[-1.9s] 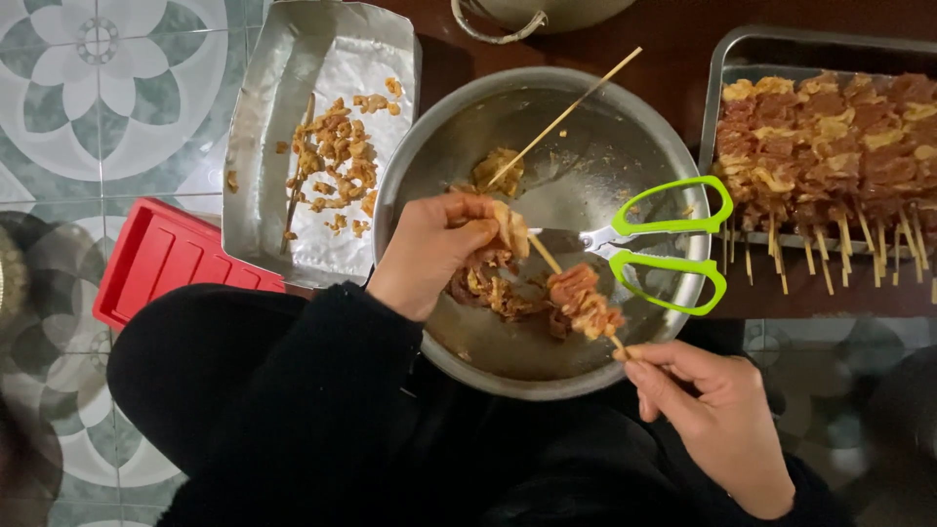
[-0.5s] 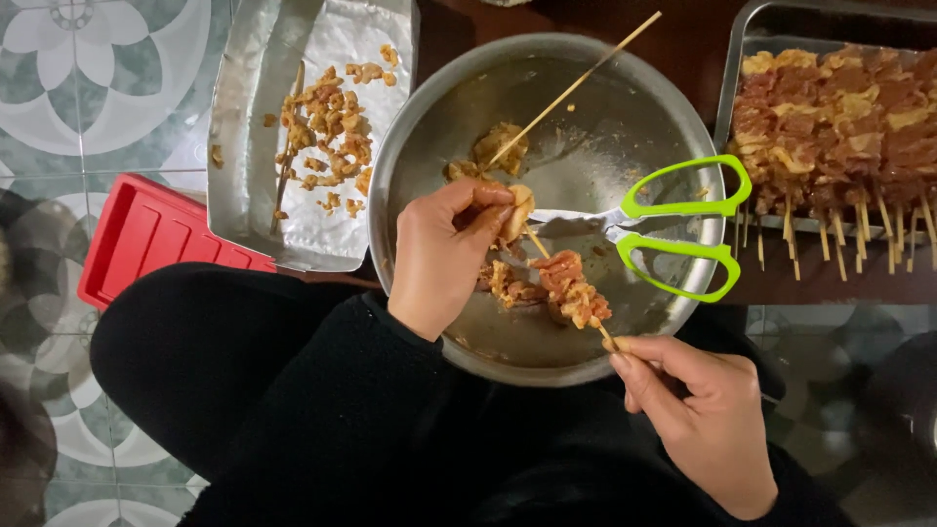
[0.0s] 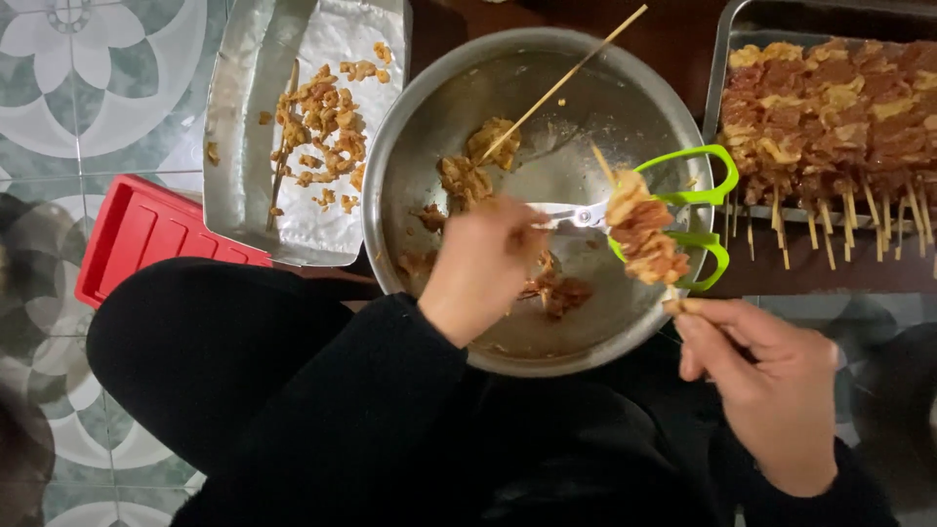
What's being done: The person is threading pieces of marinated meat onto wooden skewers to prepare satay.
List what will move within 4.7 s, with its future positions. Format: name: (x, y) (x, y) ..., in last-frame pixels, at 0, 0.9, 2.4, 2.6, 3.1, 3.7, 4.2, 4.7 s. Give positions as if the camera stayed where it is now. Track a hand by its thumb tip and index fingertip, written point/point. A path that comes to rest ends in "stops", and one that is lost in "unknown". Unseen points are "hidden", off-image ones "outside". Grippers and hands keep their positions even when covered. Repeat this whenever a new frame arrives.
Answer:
wooden skewer loaded with meat: (644, 234) (589, 310) (668, 297) (630, 323) (609, 314) (608, 299) (600, 295) (595, 289)
pale fatty meat piece: (627, 196) (564, 284) (646, 261) (603, 295) (585, 287) (587, 267) stops
reddish marinated meat piece: hidden (508, 248) (565, 255) (549, 263) (536, 258) (543, 235) (550, 217) (554, 217)
left hand: (533, 243)/(544, 223) (501, 244)/(518, 228) (571, 272)/(579, 270) (543, 253)/(558, 252) (527, 251)/(546, 235) (539, 240)/(527, 232) (533, 223)/(523, 195) (548, 245)/(516, 173)
right hand: (689, 327)/(678, 310) (655, 391)/(641, 387) (724, 382)/(703, 373) (697, 402)/(685, 398) (670, 394)/(655, 389) (669, 385)/(642, 380) (660, 385)/(635, 379) (648, 379)/(620, 374)

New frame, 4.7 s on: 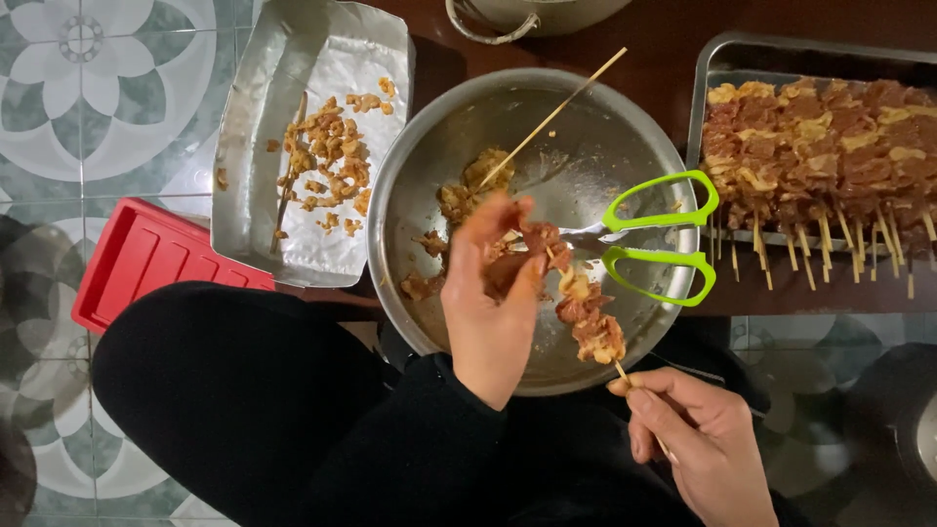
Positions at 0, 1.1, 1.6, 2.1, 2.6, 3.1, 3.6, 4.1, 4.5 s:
wooden skewer loaded with meat: (586, 310) (581, 309) (578, 307) (588, 313) (583, 315) (579, 316) (579, 334) (571, 319) (568, 313)
pale fatty meat piece: (574, 284) (566, 289) (564, 285) (573, 291) (566, 295) (559, 299) (567, 324) (565, 303) (560, 302)
reddish marinated meat piece: (545, 243) (540, 255) (537, 251) (549, 256) (538, 272) (540, 282) (545, 306) (543, 283) (550, 283)
reddish marinated meat strip: hidden hidden (467, 266) (497, 249) (494, 254) (529, 258) (520, 264) (528, 247) (520, 247)
left hand: (539, 270)/(509, 203) (358, 201)/(356, 179) (465, 246)/(484, 263) (467, 230)/(478, 222) (508, 275)/(520, 237) (524, 294)/(554, 265) (503, 255)/(506, 217) (527, 270)/(522, 235) (530, 266)/(526, 243)
right hand: (639, 398)/(612, 393) (635, 399)/(610, 397) (636, 401)/(612, 398) (648, 402)/(620, 396) (653, 402)/(641, 388) (648, 396)/(636, 385) (663, 399)/(638, 406) (633, 402)/(608, 404) (625, 401)/(603, 399)

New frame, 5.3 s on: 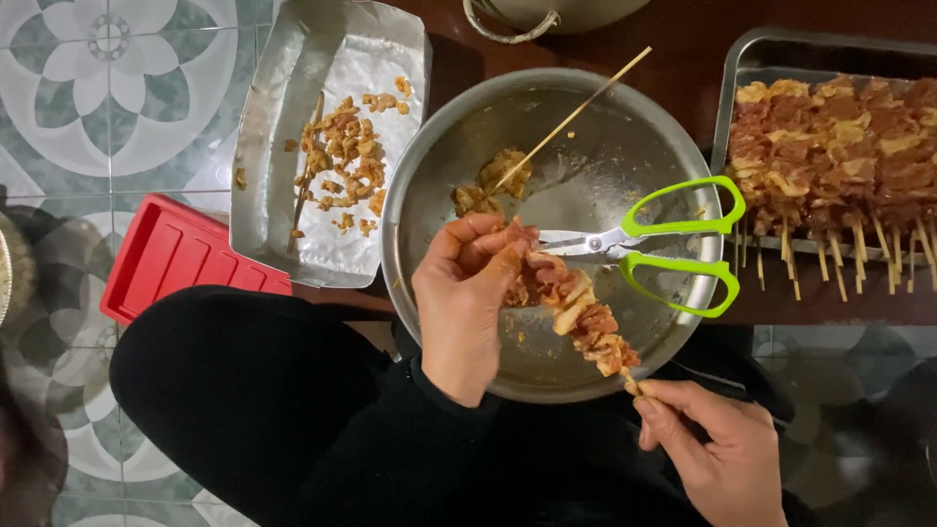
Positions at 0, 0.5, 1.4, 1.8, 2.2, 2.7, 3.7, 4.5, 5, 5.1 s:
wooden skewer loaded with meat: (581, 312) (585, 311) (581, 290) (593, 273) (601, 251) (595, 247) (579, 269) (601, 265) (614, 257) (613, 257)
reddish marinated meat strip: (533, 256) (542, 267) (554, 243) (562, 225) (574, 197) (569, 182) (562, 211) (578, 203) (591, 198) (592, 198)
left hand: (515, 250)/(499, 222) (516, 260)/(531, 241) (542, 248)/(549, 221) (566, 242)/(569, 205) (585, 260)/(600, 226) (598, 277)/(608, 237) (545, 205)/(557, 183) (586, 253)/(606, 216) (612, 266)/(629, 239) (612, 260)/(624, 234)
right hand: (644, 407)/(636, 390) (649, 410)/(635, 403) (645, 382)/(622, 379) (640, 365)/(613, 364) (648, 352)/(622, 351) (634, 337)/(615, 333) (627, 371)/(611, 358) (642, 362)/(620, 352) (647, 361)/(628, 350) (648, 359)/(626, 347)

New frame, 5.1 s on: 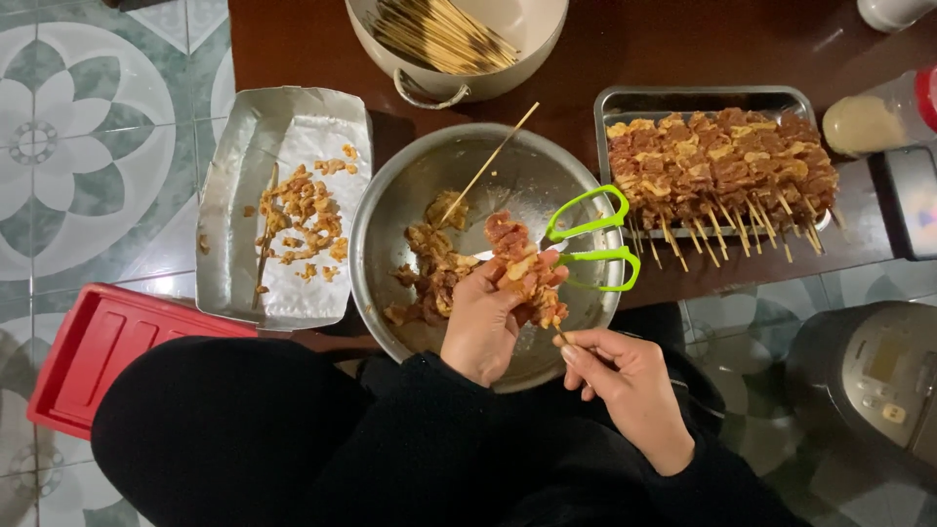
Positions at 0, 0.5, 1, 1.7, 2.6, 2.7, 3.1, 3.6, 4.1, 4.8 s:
wooden skewer loaded with meat: (529, 275) (531, 268) (521, 275) (519, 293) (756, 174) (755, 174) (707, 194) (527, 275) (523, 278) (540, 261)
reddish marinated meat strip: (505, 233) (509, 227) (497, 232) (495, 252) (760, 122) (759, 121) (650, 170) (507, 232) (500, 242) (518, 218)
left hand: (528, 276)/(534, 256) (546, 300)/(548, 267) (507, 269)/(490, 232) (466, 248)/(485, 238) (475, 257)/(491, 247) (476, 256)/(492, 247) (501, 254)/(502, 236) (498, 239)/(500, 217) (484, 232)/(493, 229) (547, 288)/(549, 269)
right hand: (571, 352)/(554, 348) (569, 351)/(556, 339) (564, 351)/(550, 347) (570, 365)/(567, 354) (760, 249)/(754, 238) (759, 250)/(753, 241) (720, 275)/(711, 267) (571, 356)/(559, 350) (568, 358)/(560, 350) (576, 343)/(570, 330)

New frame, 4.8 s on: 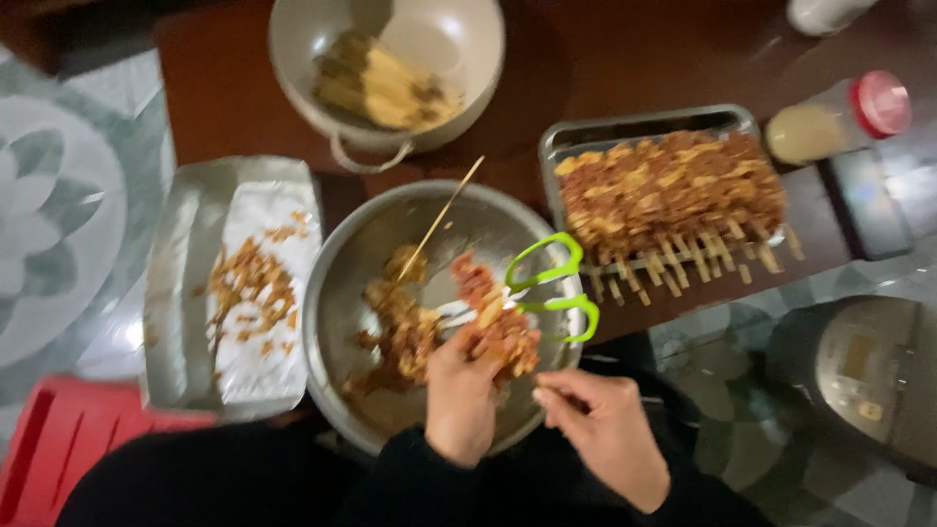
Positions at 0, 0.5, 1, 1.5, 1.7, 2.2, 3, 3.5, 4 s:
wooden skewer loaded with meat: (498, 318) (646, 218) hidden hidden hidden hidden hidden hidden hidden
thin wooden skewer: (442, 215) (442, 215) (442, 215) (435, 236) (471, 266) (519, 366) (481, 374) (485, 364) (482, 377)
left hand: (506, 346)/(508, 324) (505, 341)/(479, 298) (512, 369)/(510, 351) (439, 394)/(435, 395) (350, 357)/(360, 345) (396, 354)/(393, 348) (388, 338)/(396, 338) (390, 333)/(392, 324) (388, 329)/(385, 336)
right hand: (542, 402)/(536, 387) (671, 321)/(663, 304) (765, 189)/(783, 197) (443, 228)/(445, 228) (511, 246)/(516, 244) (562, 407)/(562, 406) (524, 426)/(511, 408) (526, 417)/(512, 400) (524, 424)/(508, 411)

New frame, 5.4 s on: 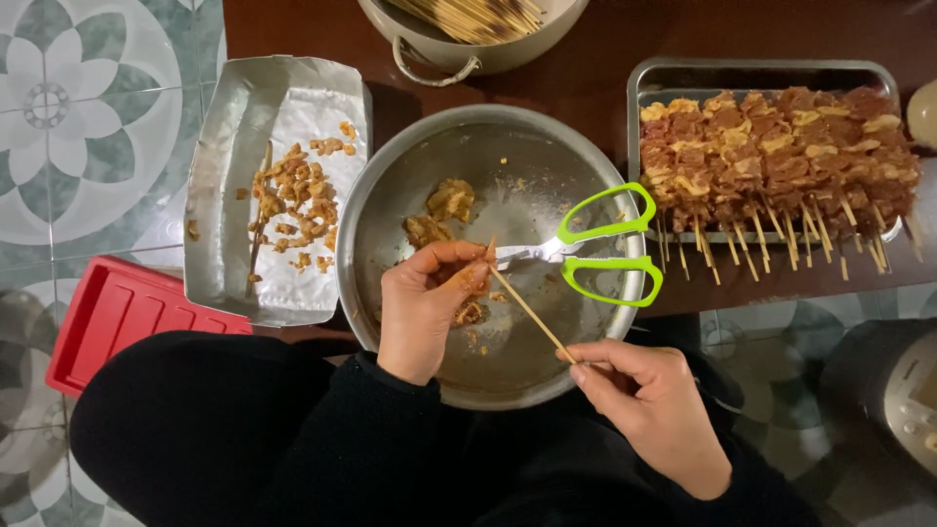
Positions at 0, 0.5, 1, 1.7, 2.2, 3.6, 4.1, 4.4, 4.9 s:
thin wooden skewer: (534, 315) (542, 317) (553, 323) (539, 324) (546, 324) (546, 321) (543, 326) (541, 327) (551, 326)
thin marinated meat slice: (477, 266) (499, 275) (490, 263) (474, 258) (500, 262) (495, 272) (496, 269) (493, 271) (501, 263)
left hand: (480, 274)/(480, 254) (506, 283)/(512, 262) (478, 262)/(492, 263) (461, 261)/(445, 214) (497, 281)/(491, 234) (470, 266)/(468, 252) (476, 275)/(476, 251) (478, 276)/(478, 253) (492, 273)/(494, 242)

